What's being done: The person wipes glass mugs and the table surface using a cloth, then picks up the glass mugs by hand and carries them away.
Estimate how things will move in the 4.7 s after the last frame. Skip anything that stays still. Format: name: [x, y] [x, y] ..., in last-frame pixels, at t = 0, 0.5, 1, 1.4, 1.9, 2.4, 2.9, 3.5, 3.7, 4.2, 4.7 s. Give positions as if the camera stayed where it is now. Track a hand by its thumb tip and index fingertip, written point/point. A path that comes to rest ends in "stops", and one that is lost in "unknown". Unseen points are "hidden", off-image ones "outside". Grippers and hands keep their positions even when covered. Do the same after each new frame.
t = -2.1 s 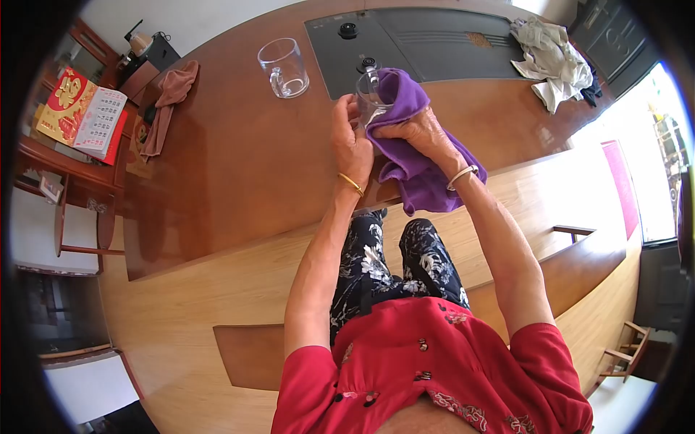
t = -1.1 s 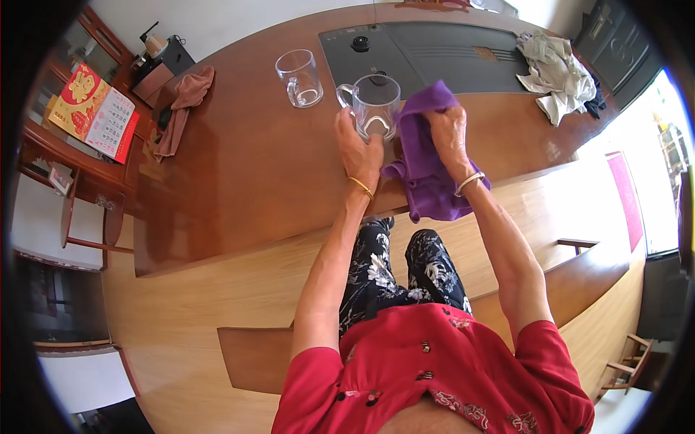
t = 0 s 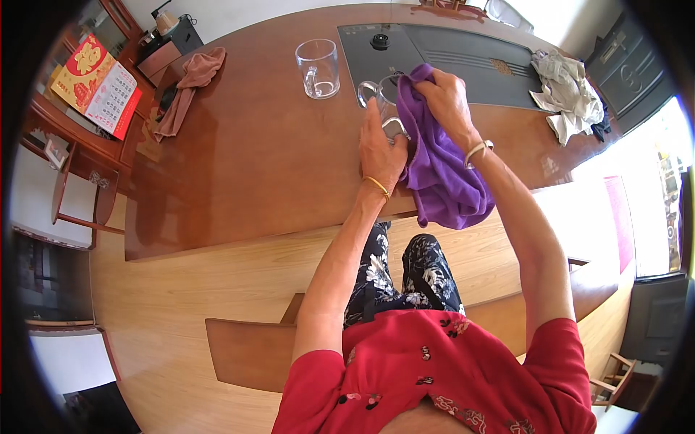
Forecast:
clear glass mug: [391, 106] [399, 106] [399, 93] [401, 101] [393, 96] [393, 93] [391, 94] [388, 91] [378, 91] [390, 90] [422, 102]
purple cloth: [437, 157] [432, 168] [432, 167] [446, 179] [438, 164] [435, 167] [439, 155] [438, 169] [435, 168] stops
left hand: [398, 135]/[370, 99] [401, 133]/[371, 98] [396, 133]/[381, 104] [390, 134]/[377, 102] [390, 136]/[377, 103] [380, 122]/[364, 113] [385, 115]/[382, 124] [378, 113]/[383, 125] [357, 112]/[371, 126] [359, 112]/[375, 125] [390, 115]/[392, 136]
right hand: [421, 87]/[420, 85] [418, 126]/[418, 115] [391, 121]/[419, 96] [425, 127]/[431, 118] [393, 106]/[398, 94] [401, 114]/[400, 100] [396, 109]/[423, 73] [388, 126]/[404, 101] [398, 115]/[407, 100] [422, 96]/[402, 105] [445, 99]/[433, 100]

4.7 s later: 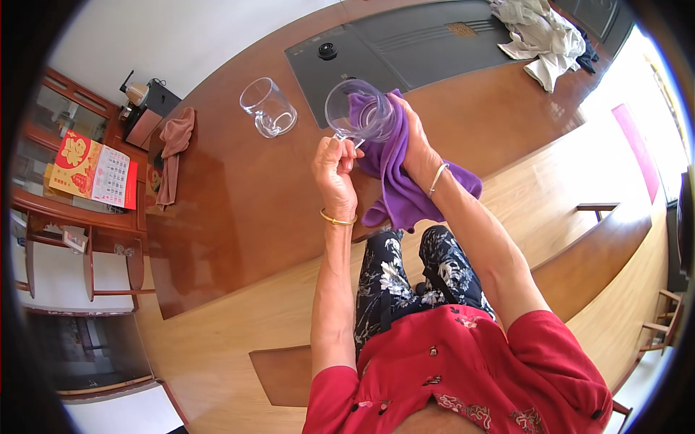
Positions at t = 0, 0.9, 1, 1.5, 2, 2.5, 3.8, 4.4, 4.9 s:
clear glass mug: [359, 112] [381, 122] [373, 121] [269, 168] [223, 167] [229, 163] [228, 165] [267, 160] [279, 174]
purple cloth: [404, 174] [411, 179] [410, 179] [399, 174] [396, 172] [396, 173] [208, 237] [248, 218] [270, 218]
left hand: [330, 140]/[343, 158] [363, 155]/[363, 169] [359, 157]/[361, 172] [258, 198]/[273, 216] [212, 186]/[227, 196] [227, 177]/[242, 181] [170, 208]/[169, 192] [231, 159]/[234, 154] [265, 154]/[252, 144]
right hand: [393, 94]/[381, 100] [390, 91]/[385, 103] [389, 92]/[384, 105] [382, 94]/[378, 106] [381, 94]/[381, 109] [378, 97]/[377, 107] [237, 173]/[253, 175] [266, 176]/[285, 179] [271, 183]/[284, 183]

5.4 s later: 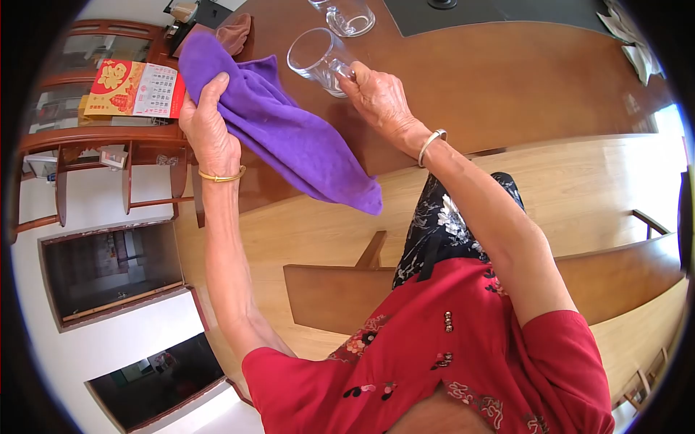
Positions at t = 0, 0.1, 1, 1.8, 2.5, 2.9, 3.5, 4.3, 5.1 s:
clear glass mug: [321, 62] [322, 61] [338, 54] [328, 59] [339, 59] [339, 60] [339, 58] [334, 57] [386, 64]
purple cloth: [280, 125] [291, 126] [327, 118] [305, 143] stops
left hand: [223, 76]/[212, 63] [241, 59]/[235, 49] [309, 38]/[310, 26] [244, 64]/[228, 66] [322, 50]/[328, 48] [323, 51]/[331, 44] [321, 51]/[329, 47] [342, 73]/[295, 31] [407, 81]/[369, 45]
right hand: [339, 76]/[355, 82] [340, 76]/[354, 82] [342, 73]/[358, 80] [343, 73]/[356, 82] [343, 74]/[357, 83] [342, 74]/[356, 83] [342, 75]/[356, 82] [353, 69]/[366, 78] [415, 71]/[417, 64]

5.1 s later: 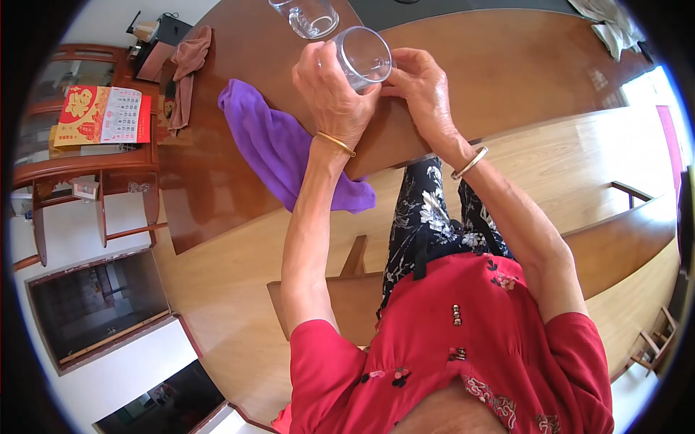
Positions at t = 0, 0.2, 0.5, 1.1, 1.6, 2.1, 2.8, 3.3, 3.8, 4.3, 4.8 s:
clear glass mug: [355, 60] [350, 59] [346, 62] [346, 66] [347, 64] [315, 55] [324, 55] [343, 59] [344, 64] [267, 64] [224, 108]
purple cloth: [280, 150] [280, 150] [280, 150] [280, 150] [280, 150] [280, 150] [280, 150] [280, 150] [280, 150] [280, 150] [325, 151]
left hand: [378, 76]/[337, 40] [374, 75]/[331, 39] [372, 75]/[341, 40] [370, 70]/[375, 50] [375, 68]/[373, 46] [352, 63]/[289, 45] [357, 64]/[295, 40] [381, 68]/[346, 39] [391, 69]/[365, 43] [311, 68]/[230, 65] [257, 108]/[183, 121]
right hand: [386, 65]/[387, 58] [385, 66]/[385, 65] [392, 58]/[385, 58] [397, 63]/[392, 71] [398, 59]/[392, 70] [404, 50]/[391, 60] [395, 49]/[385, 54] [389, 60]/[378, 55] [398, 58]/[388, 60] [354, 79]/[352, 82] [296, 97]/[297, 93]

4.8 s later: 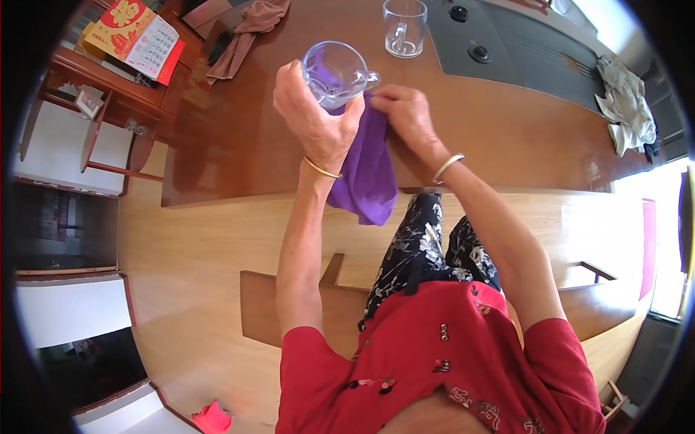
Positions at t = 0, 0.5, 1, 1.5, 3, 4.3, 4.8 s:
clear glass mug: [335, 75] [442, 77] [427, 84] stops
purple cloth: [365, 157] [516, 140] [494, 151] [479, 137] [478, 150] [473, 151] [471, 147]
left hand: [355, 91]/[296, 62] [446, 94]/[437, 54] [451, 103]/[454, 68] [442, 99]/[446, 61] [448, 93]/[463, 72] [447, 93]/[460, 71] [447, 94]/[455, 67]
right hand: [373, 99]/[372, 96] [529, 58]/[523, 54] [462, 87]/[465, 78] [484, 85]/[477, 87] [468, 90]/[469, 99] [467, 89]/[472, 102] [470, 77]/[471, 100]

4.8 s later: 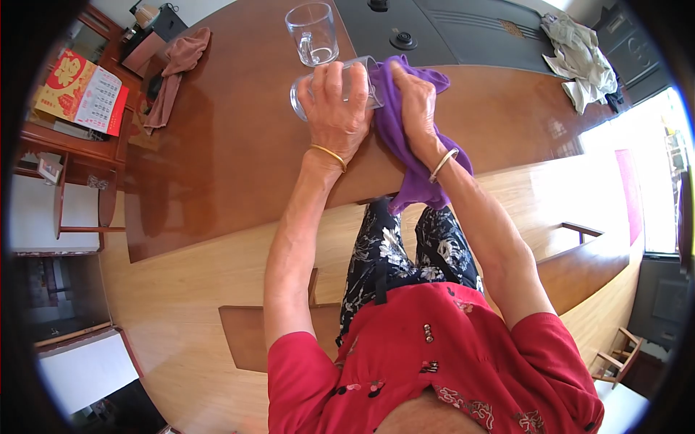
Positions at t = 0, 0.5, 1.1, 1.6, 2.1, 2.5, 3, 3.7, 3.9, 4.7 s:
right hand: [388, 71]/[395, 95] [393, 72]/[390, 93] [388, 83]/[391, 95] [388, 85]/[395, 96] [387, 80]/[389, 89] [405, 70]/[405, 91] [391, 84]/[393, 95] [389, 85]/[395, 96] [391, 83]/[395, 95] [396, 83]/[394, 89]

